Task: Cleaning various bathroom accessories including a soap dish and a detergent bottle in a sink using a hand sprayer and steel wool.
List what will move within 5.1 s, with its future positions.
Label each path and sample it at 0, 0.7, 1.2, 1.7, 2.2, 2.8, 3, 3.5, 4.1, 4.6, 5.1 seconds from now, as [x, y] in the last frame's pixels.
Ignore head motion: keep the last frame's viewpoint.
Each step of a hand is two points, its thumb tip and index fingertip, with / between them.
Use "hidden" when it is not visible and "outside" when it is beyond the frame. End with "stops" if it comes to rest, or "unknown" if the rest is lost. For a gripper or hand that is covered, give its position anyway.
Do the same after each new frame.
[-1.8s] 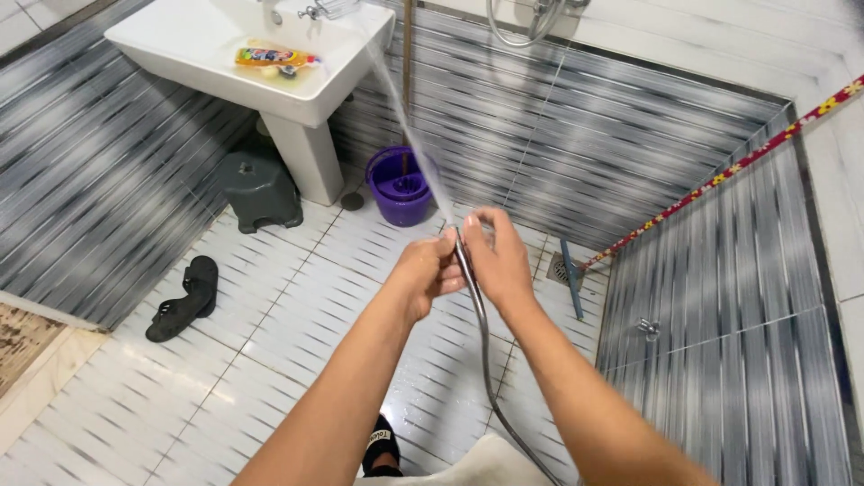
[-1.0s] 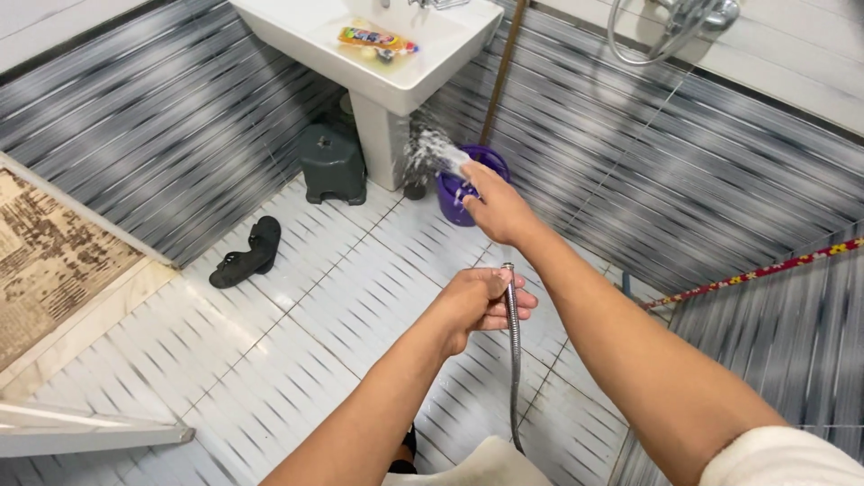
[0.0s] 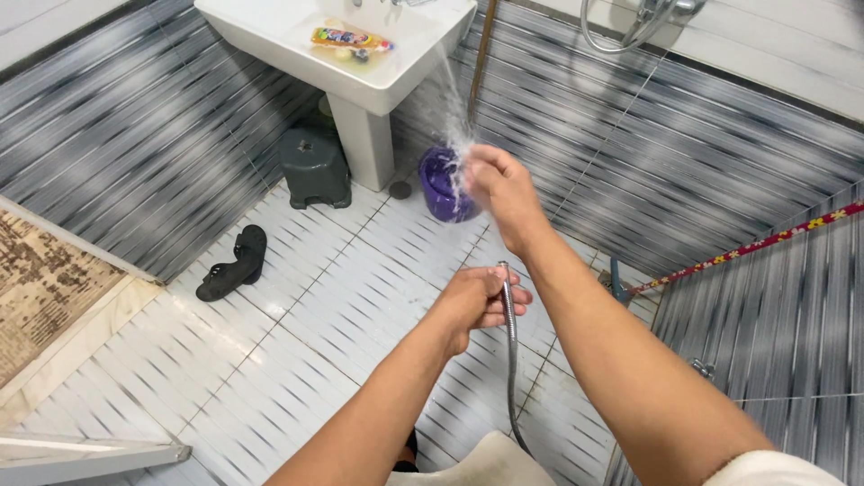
metal sprayer hose: [512, 331] [520, 334] [521, 335] [502, 327] [538, 336] [557, 369] [555, 367] [556, 360] [559, 363] [556, 372] [537, 379]
left hand: [499, 275]/[515, 281] [511, 274]/[528, 282] [509, 272]/[525, 282] [474, 232]/[486, 238] [476, 203]/[489, 214] [469, 173]/[487, 192] [462, 175]/[479, 193] [454, 168]/[474, 184] [451, 169]/[473, 171] [440, 173]/[462, 174] [409, 188]/[435, 191]
right hand: [477, 166]/[469, 153] [468, 208]/[480, 160] [482, 199]/[475, 171] [504, 250]/[477, 267] [491, 241]/[500, 272] [489, 216]/[499, 246] [483, 217]/[493, 246] [482, 214]/[493, 240] [481, 212]/[495, 232] [469, 222]/[489, 241] [444, 244]/[466, 264]

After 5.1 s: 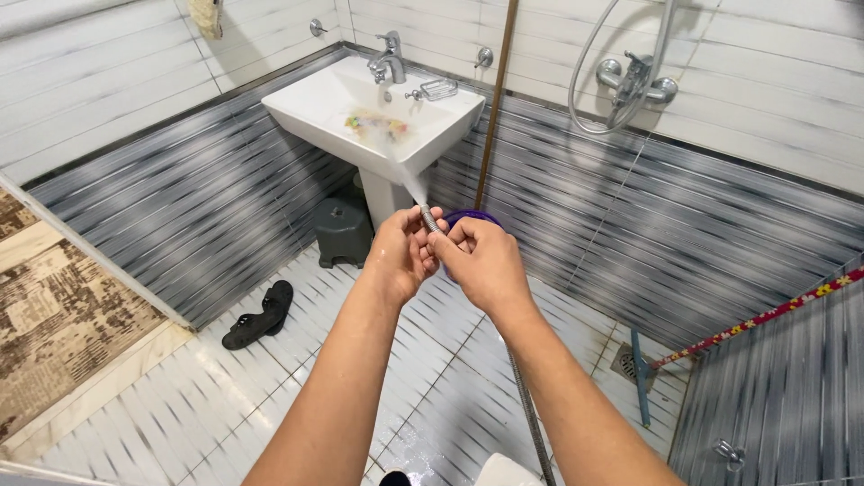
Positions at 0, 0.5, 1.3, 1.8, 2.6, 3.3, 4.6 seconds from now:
metal sprayer hose: [513, 362] [514, 369] [523, 361] [507, 327] [557, 355] [569, 377] [555, 369]
left hand: [415, 209]/[434, 212] [427, 215]/[448, 223] [457, 225]/[474, 233] [482, 235]/[498, 246] [539, 298]/[559, 309] [483, 234]/[495, 237] [534, 249]/[553, 260]
right hand: [434, 239]/[451, 256] [434, 247]/[454, 269] [467, 261]/[479, 282] [517, 255]/[516, 261] [547, 223]/[542, 213] [539, 300]/[537, 325] [567, 307]/[553, 321]

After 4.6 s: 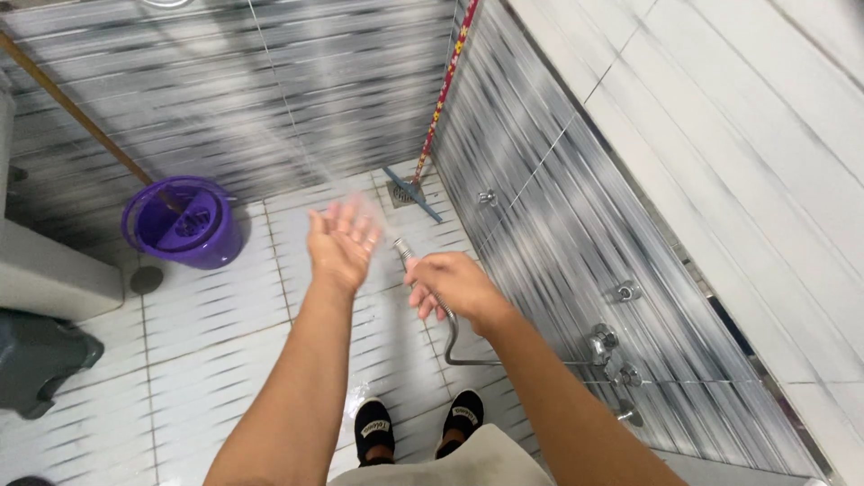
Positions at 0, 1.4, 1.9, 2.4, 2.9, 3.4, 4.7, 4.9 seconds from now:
metal sprayer hose: [452, 331] [496, 362] [503, 368] [491, 336] [463, 308] [398, 326] hidden hidden
chrome mixer tap lever: [603, 354] [603, 354] [572, 328] [569, 331] [569, 331] [569, 331] hidden hidden
left hand: [310, 211]/[337, 201] [497, 326]/[504, 339] [510, 331]/[516, 347] [496, 311]/[504, 322] [445, 291]/[442, 288] [335, 286]/[347, 279] outside outside
right hand: [411, 265]/[409, 286] [522, 381]/[554, 364] [527, 380]/[563, 353] [529, 365]/[535, 360] [483, 336]/[478, 328] [391, 287]/[383, 281] outside outside

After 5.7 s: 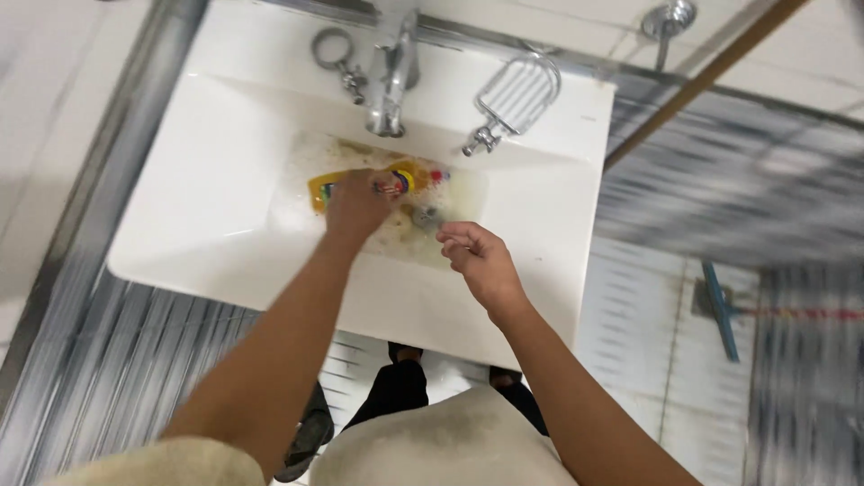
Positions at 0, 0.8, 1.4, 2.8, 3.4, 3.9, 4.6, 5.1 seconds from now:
yellow detergent bottle: [375, 184] [388, 208] [416, 196] [400, 243] [457, 254] [487, 175] [462, 162] [415, 151]
left hand: [394, 190]/[383, 177] [391, 222]/[381, 192] [404, 231]/[398, 185] [438, 235]/[422, 229] [442, 214]/[455, 179] [479, 221]/[480, 194] [461, 183]/[449, 150] [449, 176]/[444, 166]
right hand: [449, 246]/[441, 232] [472, 249]/[468, 227] [462, 223]/[484, 164] [468, 229]/[444, 240] [484, 223]/[479, 222] [548, 222]/[512, 217] [552, 232]/[540, 223] [536, 235]/[526, 223]

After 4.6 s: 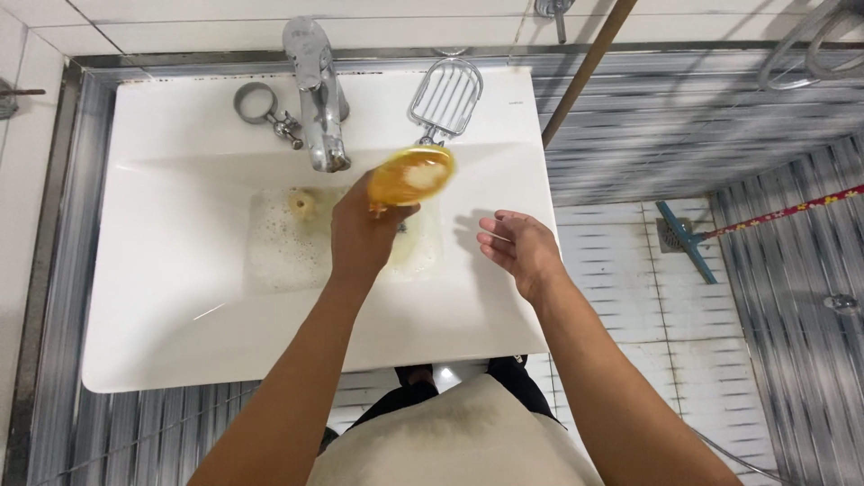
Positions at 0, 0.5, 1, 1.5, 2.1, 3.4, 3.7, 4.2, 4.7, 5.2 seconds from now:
yellow detergent bottle: [409, 180] [362, 180] [369, 211] [356, 215] [373, 232] [378, 239] [365, 239] [350, 235] [328, 238] [317, 223]
left hand: [414, 200]/[394, 172] [399, 196]/[394, 187] [370, 202]/[388, 197] [352, 204]/[374, 203] [363, 219]/[384, 218] [369, 228]/[395, 232] [355, 230]/[380, 230] [339, 226]/[363, 227] [334, 261]/[329, 259] [332, 235]/[311, 219]
right hand: [511, 222]/[498, 216] [497, 229]/[485, 221] [456, 206]/[500, 157] [444, 208]/[447, 166] [430, 212]/[446, 218] [410, 224]/[420, 230] [392, 215]/[398, 227] [352, 213]/[370, 220] [333, 220]/[350, 223] [386, 227]/[386, 228]

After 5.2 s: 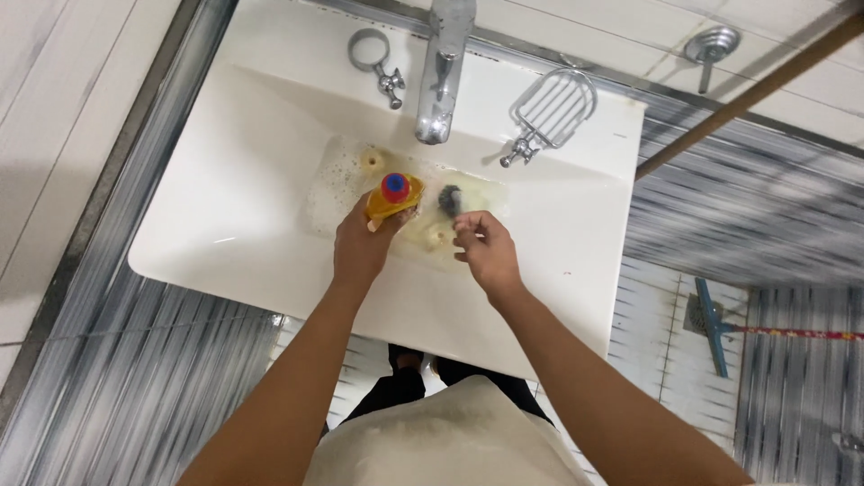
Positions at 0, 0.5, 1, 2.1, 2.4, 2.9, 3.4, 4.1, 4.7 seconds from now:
yellow detergent bottle: [393, 198] [378, 167] [364, 161] [351, 157] stops
steel wool scrubber: [450, 200] [449, 202] [447, 208] [446, 197] [423, 174] [423, 173] [414, 154] [430, 165] [431, 166]
chrome sink faucet lever: [451, 23] [451, 23] [451, 23] [451, 23] [451, 23] [451, 23] [442, 2] [445, 12] [445, 12]
left hand: [405, 216]/[388, 192] [381, 161]/[367, 151] [370, 145]/[346, 118] [440, 176]/[453, 172] [431, 164]/[442, 172] [415, 146]/[422, 137] [422, 146]/[419, 120] [423, 142]/[428, 136] [424, 146]/[436, 148]
right hand: [459, 225]/[456, 224] [442, 246]/[446, 209] [443, 250]/[441, 211] [464, 206]/[458, 199] [466, 216]/[458, 213] [463, 88]/[438, 94] outside/[417, 21] [450, 173]/[445, 165] [445, 172]/[437, 161]

